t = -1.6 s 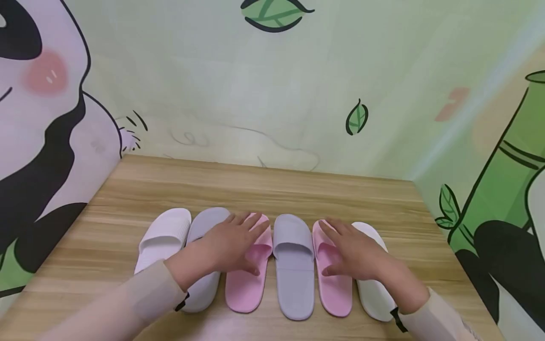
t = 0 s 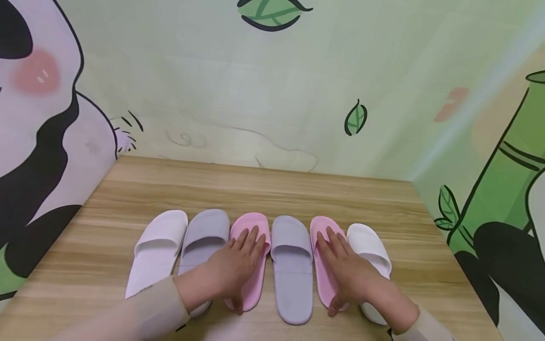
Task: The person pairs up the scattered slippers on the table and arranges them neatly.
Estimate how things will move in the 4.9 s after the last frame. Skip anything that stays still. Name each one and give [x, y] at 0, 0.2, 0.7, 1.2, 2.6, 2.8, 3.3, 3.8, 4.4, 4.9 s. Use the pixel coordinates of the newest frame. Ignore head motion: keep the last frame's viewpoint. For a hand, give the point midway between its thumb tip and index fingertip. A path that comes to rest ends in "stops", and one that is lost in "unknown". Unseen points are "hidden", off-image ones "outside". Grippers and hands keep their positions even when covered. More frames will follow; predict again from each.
pink slipper: [248, 261] [248, 258] [249, 252] [250, 247] [252, 228] [253, 225] [255, 219] [257, 213] [258, 209] [258, 207]
pink slipper: [330, 263] [330, 260] [329, 255] [328, 250] [325, 234] [324, 232] [323, 226] [322, 220] [321, 215] [319, 212]
left hand: [252, 266] [253, 263] [254, 257] [255, 250] [257, 229] [258, 226] [259, 221] [259, 215] [260, 211] [261, 209]
right hand: [316, 264] [317, 262] [316, 256] [314, 252] [310, 234] [310, 232] [309, 227] [308, 220] [306, 215] [304, 212]

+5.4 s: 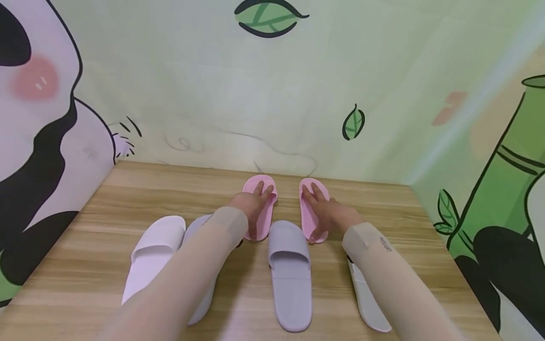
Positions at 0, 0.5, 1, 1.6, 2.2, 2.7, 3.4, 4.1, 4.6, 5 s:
pink slipper: [314, 210] [312, 206] [310, 204] [307, 205] [307, 208] [306, 210] [306, 214] [306, 212] [304, 209] [301, 206]

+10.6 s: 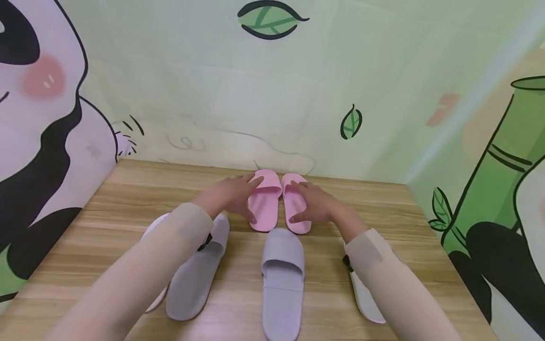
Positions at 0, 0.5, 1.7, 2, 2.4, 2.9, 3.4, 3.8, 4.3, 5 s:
gray slipper: [199, 266] [199, 266] [199, 266] [199, 268] [199, 271] [199, 278] [196, 282] [194, 283] [190, 281] [183, 278]
gray slipper: [283, 283] [283, 283] [283, 284] [282, 284] [280, 285] [274, 289] [260, 292] [248, 292] [239, 290] [232, 284]
left hand: [258, 196] [241, 216] [217, 251] [216, 253] [217, 257] [217, 263] [216, 267] [214, 268] [209, 267] [203, 262]
right hand: [286, 198] [282, 214] [269, 258] [269, 259] [268, 262] [261, 264] [249, 267] [239, 267] [230, 264] [222, 258]

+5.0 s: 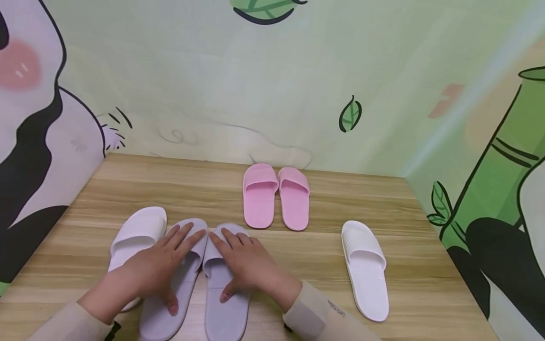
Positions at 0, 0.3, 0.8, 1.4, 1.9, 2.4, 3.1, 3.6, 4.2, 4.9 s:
gray slipper: [176, 278] [173, 274] [172, 271] [171, 274] [171, 272] [171, 262] [173, 249] [174, 241] [175, 232] [176, 221]
gray slipper: [227, 283] [224, 279] [221, 276] [221, 276] [222, 275] hidden hidden [220, 242] [220, 233] [220, 224]
left hand: [196, 262] [194, 258] [193, 258] [188, 269] [185, 278] [185, 266] [187, 252] [189, 244] [189, 236] unknown
right hand: [217, 257] [214, 253] [215, 252] [211, 277] [212, 280] unknown

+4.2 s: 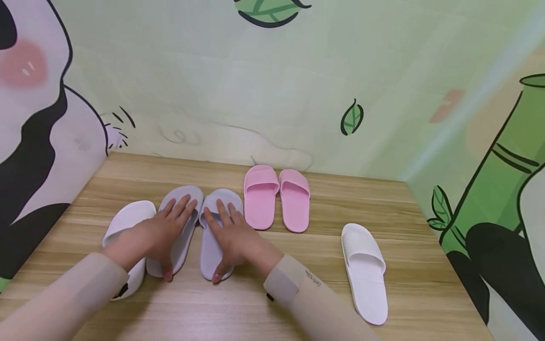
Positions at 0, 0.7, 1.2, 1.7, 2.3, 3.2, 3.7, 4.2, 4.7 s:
gray slipper: [175, 231] [177, 220] [179, 213] [180, 207] [183, 200] [183, 196] stops
gray slipper: [220, 233] [220, 224] [221, 217] [221, 209] [223, 203] [223, 199] stops

